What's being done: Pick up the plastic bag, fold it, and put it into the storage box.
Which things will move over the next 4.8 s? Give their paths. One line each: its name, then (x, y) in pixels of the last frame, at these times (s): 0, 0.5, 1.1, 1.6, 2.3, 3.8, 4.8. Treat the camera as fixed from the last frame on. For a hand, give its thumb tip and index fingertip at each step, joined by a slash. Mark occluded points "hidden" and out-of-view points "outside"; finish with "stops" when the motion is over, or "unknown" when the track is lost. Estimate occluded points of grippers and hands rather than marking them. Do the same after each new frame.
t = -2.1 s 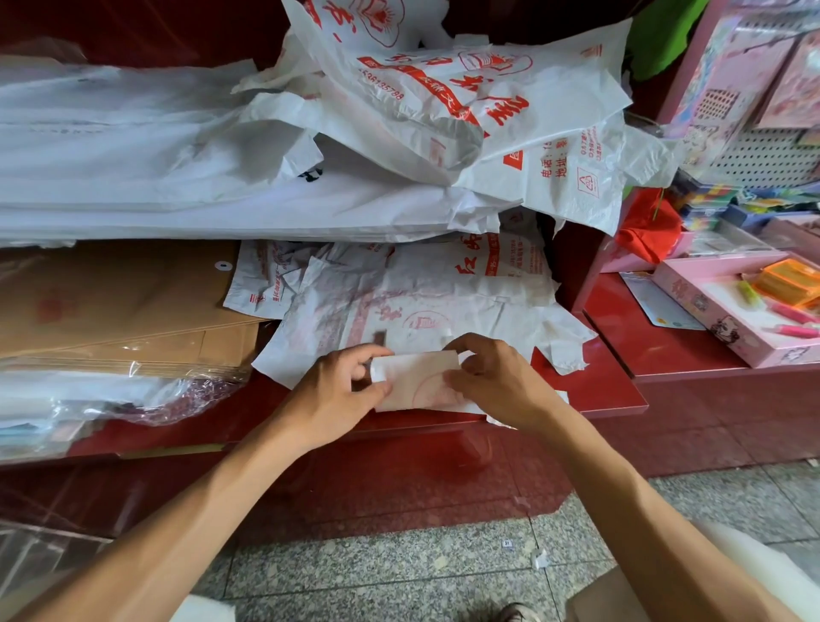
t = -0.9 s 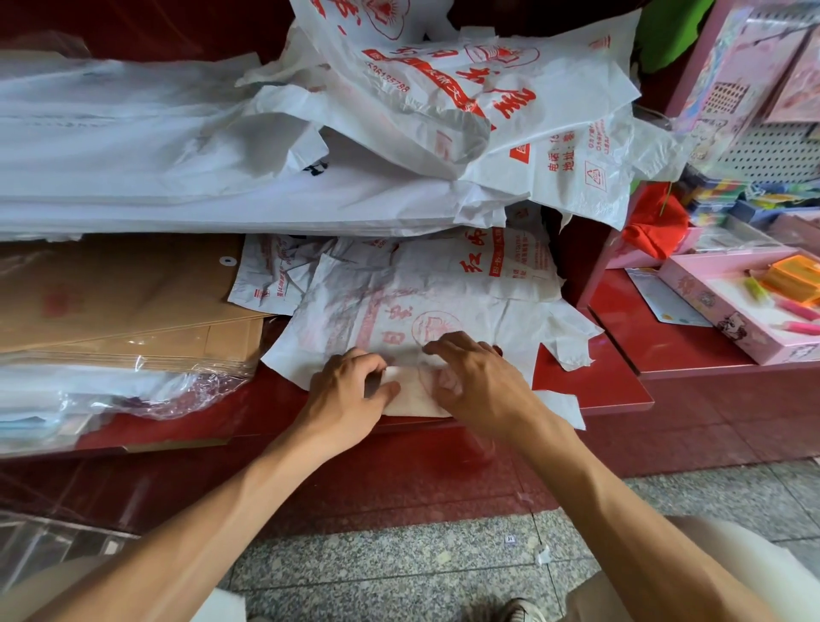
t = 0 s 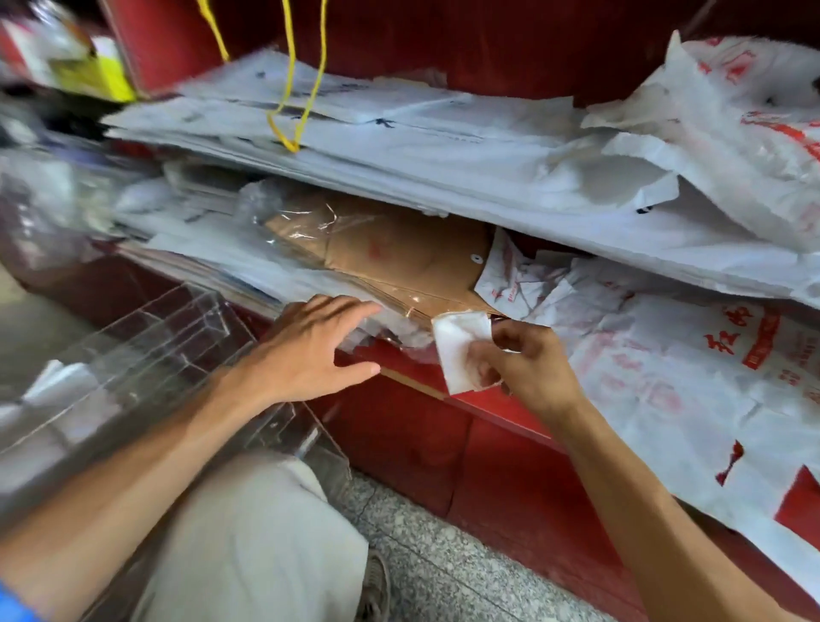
white plastic bag with red print: (463, 350) (192, 326) (5, 325) (40, 350) (55, 381) hidden hidden
white plastic bag with red print: (653, 385) (653, 385) hidden hidden hidden (658, 398) (605, 411)
left hand: (383, 366)/(383, 301) (79, 434)/(56, 383) (53, 428)/(36, 383) (68, 428)/(41, 377) (71, 423)/(34, 369) (648, 468)/(658, 430) (542, 360)/(538, 347)
right hand: (477, 351)/(480, 360) (194, 324)/(197, 322) (24, 320)/(17, 318) (66, 348)/(39, 344) (85, 362)/(69, 349) (728, 460)/(719, 462) (707, 438)/(695, 438)

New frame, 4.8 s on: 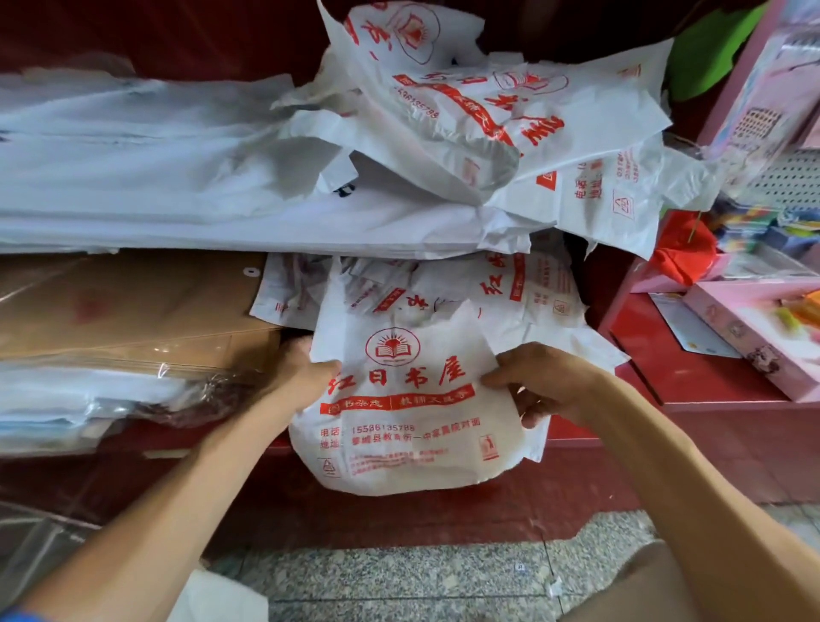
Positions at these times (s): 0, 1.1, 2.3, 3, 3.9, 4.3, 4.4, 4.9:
white plastic bag with red print: (404, 391) (423, 397) (409, 365) (408, 377) (411, 368) (412, 369) (413, 370) (406, 363)
left hand: (338, 362)/(332, 350) (410, 414)/(407, 393) (368, 408)/(379, 384) (309, 403)/(306, 400) (404, 419)/(394, 361) (353, 413)/(385, 355) (367, 401)/(385, 361) (345, 392)/(358, 388)
right hand: (483, 382)/(476, 385) (493, 310)/(478, 293) (497, 385)/(485, 396) (496, 379)/(515, 395) (444, 411)/(458, 354) (492, 401)/(471, 365) (484, 399)/(470, 365) (485, 371)/(478, 369)

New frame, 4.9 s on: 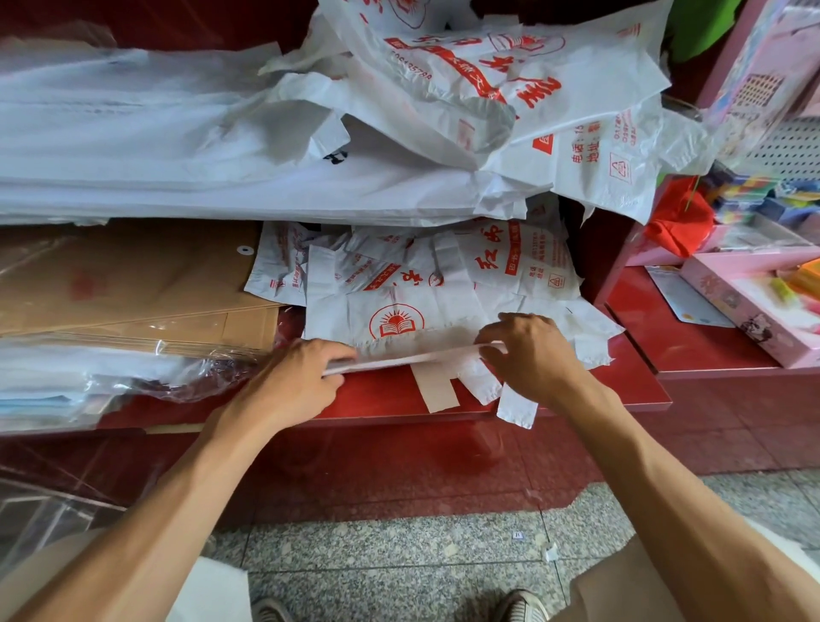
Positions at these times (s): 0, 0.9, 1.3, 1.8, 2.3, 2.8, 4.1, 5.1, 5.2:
white plastic bag with red print: (404, 336) (411, 355) (411, 358) (416, 332) (413, 376) (425, 323) (394, 331) (411, 350) (411, 350)
left hand: (343, 365)/(356, 361) (334, 354)/(318, 309) (378, 378)/(383, 325) (346, 334)/(343, 334) (345, 377)/(349, 373) (365, 344)/(362, 312) (374, 375)/(358, 335) (384, 374)/(376, 344) (394, 385)/(387, 333)
right hand: (482, 343)/(475, 341) (507, 348)/(514, 314) (437, 378)/(435, 326) (497, 319)/(504, 319) (493, 371)/(493, 359) (508, 331)/(499, 294) (475, 328)/(479, 298) (441, 358)/(441, 346) (442, 360)/(436, 343)

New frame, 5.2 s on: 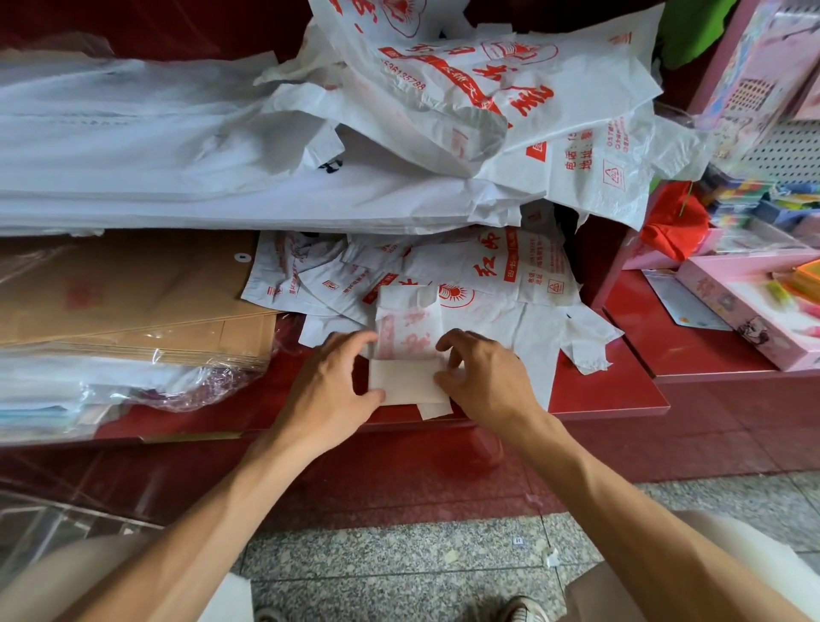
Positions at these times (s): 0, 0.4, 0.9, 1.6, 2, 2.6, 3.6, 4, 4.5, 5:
white plastic bag with red print: (409, 357) (408, 367) (406, 379) (415, 377) (415, 380) (417, 385) (264, 353) outside outside outside
left hand: (392, 392)/(384, 340) (398, 420)/(397, 378) (389, 390)/(377, 339) (391, 370)/(392, 346) (399, 389)/(378, 373) (398, 373)/(401, 350) (207, 420)/(167, 336) outside outside outside
right hand: (439, 367)/(434, 349) (427, 407)/(422, 364) (425, 378)/(417, 342) (433, 368)/(426, 343) (442, 368)/(426, 338) (443, 369)/(416, 344) (295, 352)/(291, 357) outside outside outside

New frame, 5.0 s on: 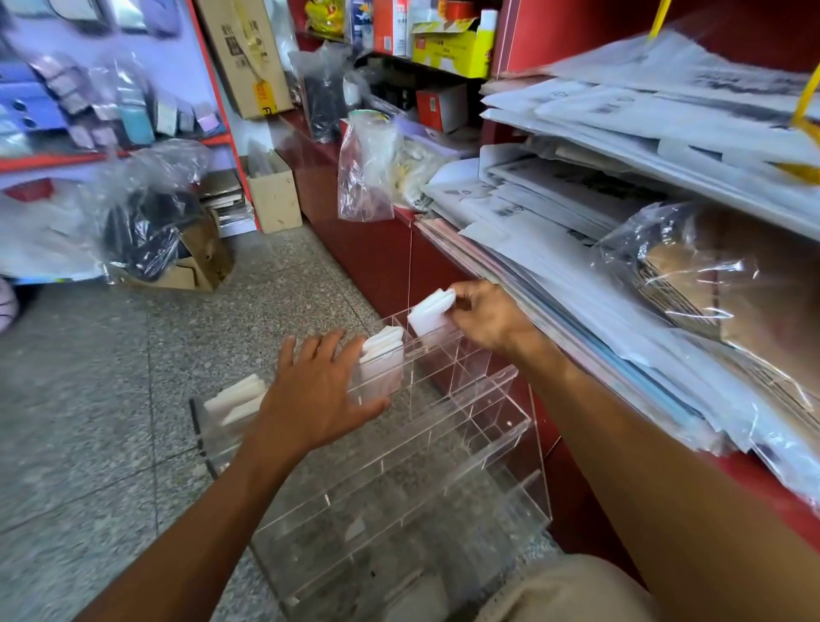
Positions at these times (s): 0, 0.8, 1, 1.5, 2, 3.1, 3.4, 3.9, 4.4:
white plastic bag with red print: (433, 315) (449, 346) (449, 346) hidden hidden hidden hidden hidden hidden
left hand: (390, 396)/(360, 333) (522, 422)/(487, 346) (702, 520)/(673, 413) outside outside outside outside outside outside
right hand: (447, 318)/(435, 299) (598, 415)/(595, 378) (774, 495)/(795, 430) outside outside unknown

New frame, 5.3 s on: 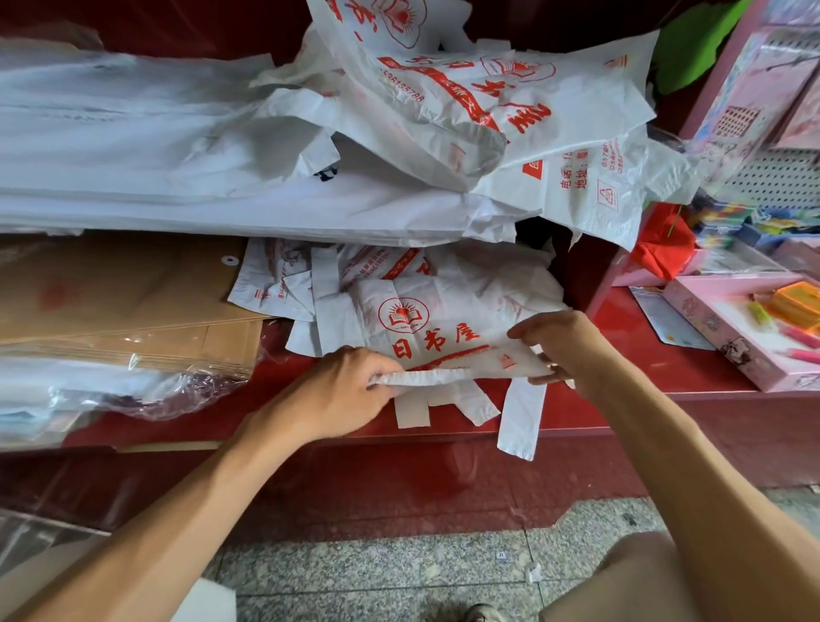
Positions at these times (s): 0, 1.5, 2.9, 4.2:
white plastic bag with red print: (423, 336) (416, 344) (414, 339) (410, 352)
left hand: (396, 380)/(395, 391) (343, 352)/(316, 370) (374, 381)/(385, 341) (416, 375)/(409, 326)
right hand: (517, 333)/(507, 333) (508, 335)/(506, 351) (475, 376)/(455, 340) (414, 377)/(413, 338)

